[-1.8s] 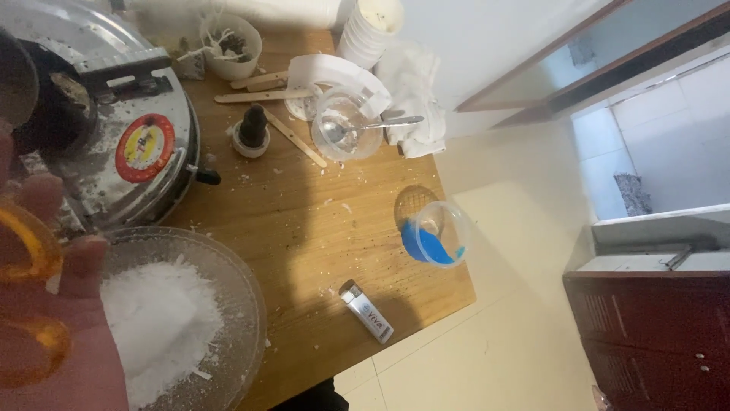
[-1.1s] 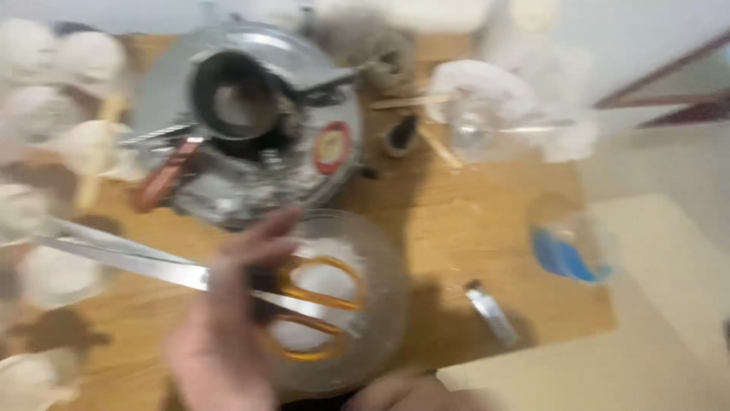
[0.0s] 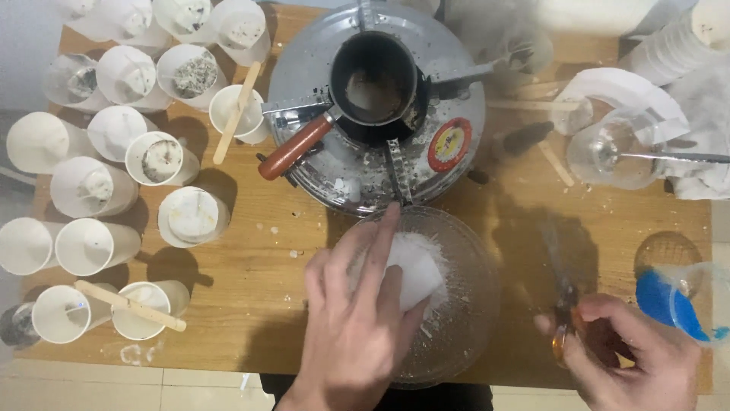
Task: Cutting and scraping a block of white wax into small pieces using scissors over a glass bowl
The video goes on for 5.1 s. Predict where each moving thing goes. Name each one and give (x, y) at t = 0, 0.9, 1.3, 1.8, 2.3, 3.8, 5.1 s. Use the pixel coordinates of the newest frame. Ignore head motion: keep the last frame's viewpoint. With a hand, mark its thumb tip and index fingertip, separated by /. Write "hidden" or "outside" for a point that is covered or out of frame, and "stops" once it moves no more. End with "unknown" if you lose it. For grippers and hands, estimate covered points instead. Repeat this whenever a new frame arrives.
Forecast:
orange-handled scissors: (565, 299) (530, 335) (512, 323) (506, 333) (490, 340) (471, 357) (497, 243)
white wax block: (405, 274) (380, 284) (408, 291) (410, 276) (422, 274) (405, 265) (460, 322)
left hand: (439, 294)/(389, 284) (343, 271)/(400, 262) (358, 247)/(418, 245) (358, 239)/(411, 233) (372, 211)/(421, 204) (372, 220)/(411, 192) (448, 311)/(487, 292)
right hand: (550, 318)/(573, 330) (537, 360)/(552, 338) (519, 335)/(535, 318) (510, 337)/(529, 325) (457, 292)/(474, 287) (504, 384)/(518, 378) (537, 313)/(544, 253)

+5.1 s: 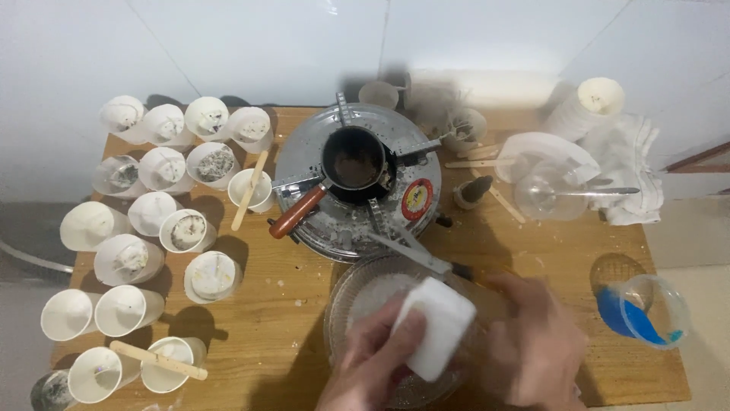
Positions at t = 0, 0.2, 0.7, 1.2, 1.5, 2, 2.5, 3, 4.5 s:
orange-handled scissors: (462, 271) (470, 252) (481, 260) (479, 259) (463, 273) (555, 212) (493, 237) (462, 283) (497, 249)
white wax block: (433, 328) (459, 347) (431, 357) (440, 360) (442, 374) (393, 292) (415, 269) (412, 304) (410, 270)
left hand: (419, 314)/(451, 303) (439, 327)/(473, 321) (405, 345)/(440, 335) (422, 355)/(453, 356) (420, 368)/(447, 357) (412, 307)/(406, 286) (431, 290)/(415, 249) (423, 328)/(416, 283) (407, 215)/(434, 236)
right hand: (500, 323)/(499, 275) (488, 316)/(511, 277) (513, 306)/(528, 271) (499, 295)/(529, 271) (457, 273)/(468, 254) (517, 229)/(542, 244) (487, 252)/(493, 230) (450, 290)/(456, 280) (483, 262)/(487, 274)

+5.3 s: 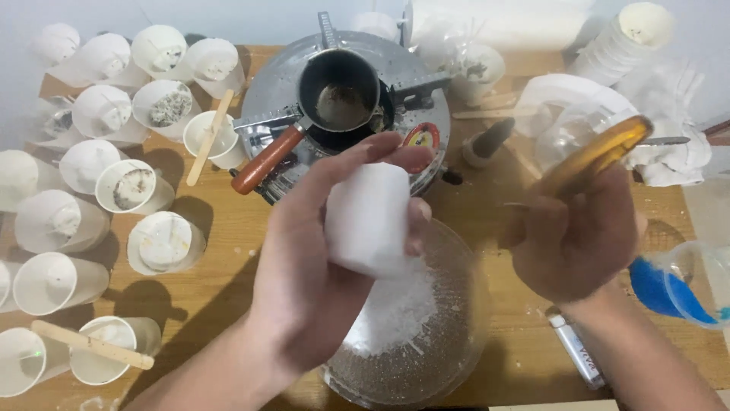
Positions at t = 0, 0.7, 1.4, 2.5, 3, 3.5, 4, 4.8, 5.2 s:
orange-handled scissors: (565, 183) (544, 185) (552, 170) (484, 234) (466, 264) (475, 238) (457, 281) (471, 271) (450, 287)
white wax block: (370, 219) (389, 222) (405, 229) (416, 246) (413, 242) (407, 240) (405, 242) (394, 247) (391, 245)
left hand: (365, 151)/(401, 142) (362, 154)/(410, 147) (391, 162)/(448, 181) (405, 190)/(446, 229) (400, 187)/(439, 225) (396, 188)/(436, 223) (395, 186)/(424, 227) (393, 188)/(409, 238) (389, 189)/(402, 236)
right hand: (558, 192)/(540, 196) (541, 195)/(528, 201) (549, 184)/(531, 192) (466, 248)/(483, 238) (468, 259)/(467, 255) (470, 247)/(477, 247) (458, 265)/(465, 270) (463, 265)/(472, 243) (448, 269)/(458, 255)

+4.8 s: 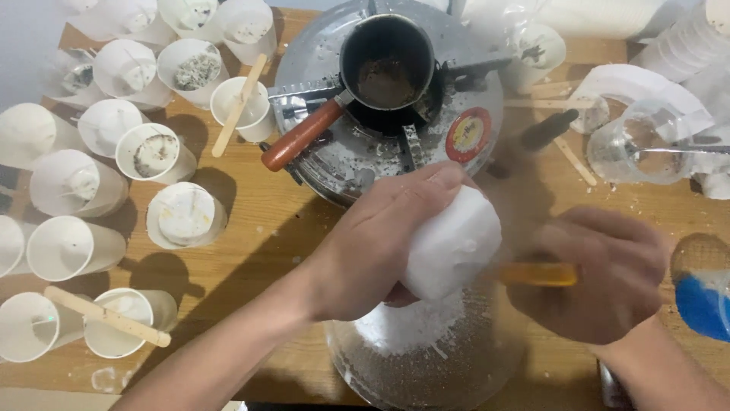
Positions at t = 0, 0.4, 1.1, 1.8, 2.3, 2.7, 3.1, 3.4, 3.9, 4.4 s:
orange-handled scissors: (519, 274) (496, 289) (497, 283) (497, 293) (496, 288) (501, 287) (520, 278) (523, 272) (495, 272) (537, 298)
white wax block: (452, 242) (447, 240) (452, 242) (452, 247) (453, 249) (457, 248) (455, 248) (457, 249) (457, 240) (501, 257)
left hand: (459, 175)/(468, 234) (452, 176)/(459, 230) (453, 179)/(459, 230) (457, 180)/(459, 239) (458, 182)/(473, 240) (459, 181)/(466, 238) (453, 178)/(476, 234) (457, 182)/(477, 234) (456, 176)/(464, 230) (503, 183)/(493, 244)
right hand: (510, 266)/(522, 243) (496, 270)/(506, 254) (498, 277)/(508, 257) (490, 283)/(508, 266) (507, 269)/(515, 259) (497, 275)/(507, 263) (516, 254)/(522, 247) (511, 260)/(523, 259) (498, 269)/(508, 255) (536, 284)/(550, 269)

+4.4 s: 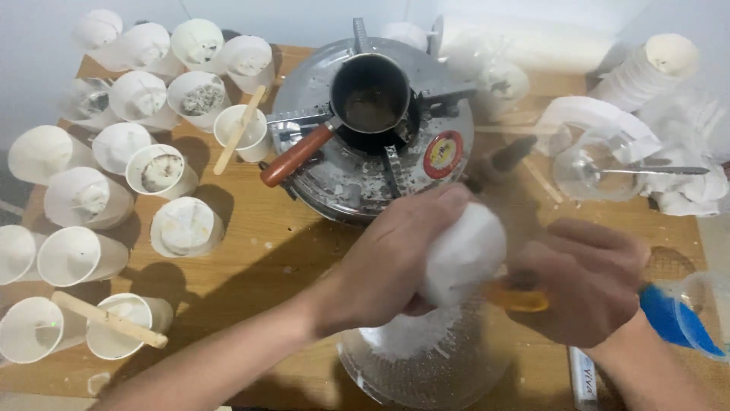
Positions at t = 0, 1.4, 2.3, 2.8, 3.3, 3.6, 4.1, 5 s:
orange-handled scissors: (502, 296) (476, 298) (474, 291) (489, 280) (505, 272) (505, 274) (490, 289) (509, 281)
white wax block: (463, 253) (433, 258) (432, 256) (429, 255) (430, 256) (431, 257) (432, 261) (427, 255)
left hand: (463, 192)/(457, 243) (431, 199)/(434, 253) (428, 200)/(432, 252) (427, 197)/(427, 250) (426, 200)/(424, 255) (429, 201)/(428, 253) (429, 205)/(441, 258) (423, 198)/(438, 255)
right hand: (499, 282)/(514, 270) (476, 287)/(491, 265) (488, 266)/(487, 269) (495, 261)/(488, 263) (516, 259)/(504, 242) (494, 265)/(494, 266) (481, 279)/(489, 266) (477, 297)/(494, 272)

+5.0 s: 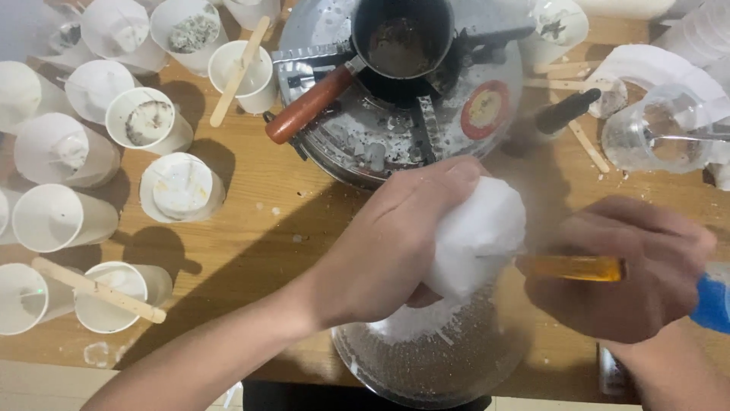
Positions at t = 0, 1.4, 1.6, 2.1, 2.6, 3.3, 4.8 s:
orange-handled scissors: (553, 265) (618, 252) (540, 263) (504, 280) (510, 287) (517, 286) (520, 290)
white wax block: (476, 237) (466, 260) (465, 279) (463, 257) stops
left hand: (476, 165)/(488, 238) (482, 198)/(455, 249) (483, 219)/(463, 266) (483, 201)/(455, 253) (478, 210)/(450, 255) (473, 199)/(447, 251) (474, 200)/(441, 250)
right hand: (514, 280)/(535, 254) (585, 254)/(589, 226) (526, 261)/(556, 249) (516, 255)/(515, 250) (502, 277)/(515, 256) (523, 261)/(524, 245) (520, 262)/(531, 248)

